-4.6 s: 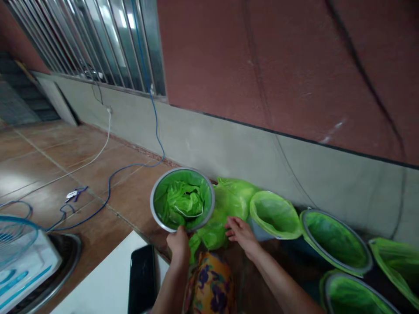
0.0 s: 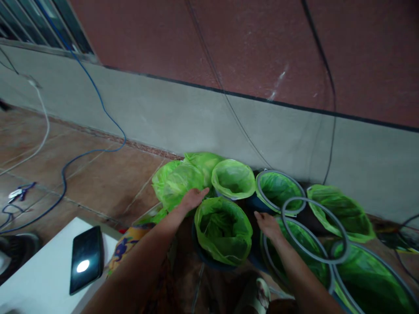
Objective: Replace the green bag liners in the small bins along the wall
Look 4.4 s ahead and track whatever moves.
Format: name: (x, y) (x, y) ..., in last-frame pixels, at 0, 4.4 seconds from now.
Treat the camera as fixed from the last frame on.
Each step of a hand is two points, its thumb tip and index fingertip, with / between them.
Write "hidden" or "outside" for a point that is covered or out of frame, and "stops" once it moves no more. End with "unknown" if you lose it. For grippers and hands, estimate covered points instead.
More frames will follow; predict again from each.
green drawstring bag liner: (223, 229) (226, 221)
left hand: (209, 192)/(204, 203) (202, 212)/(196, 211)
right hand: (253, 213)/(253, 220) (253, 223)/(254, 222)

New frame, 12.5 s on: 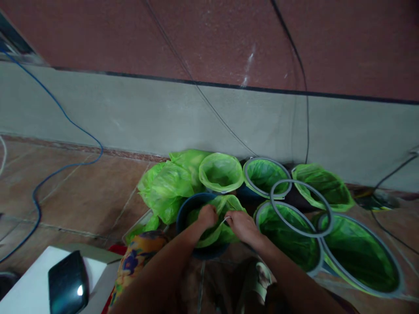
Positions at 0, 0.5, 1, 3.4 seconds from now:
green drawstring bag liner: (219, 222) (218, 230) (217, 236) (212, 231)
left hand: (214, 216)/(215, 217) (213, 217)/(216, 221) (212, 219)/(216, 218) (219, 215)/(227, 217)
right hand: (227, 217)/(227, 223) (222, 217)/(217, 215) (217, 221)/(218, 220) (222, 216)/(220, 215)

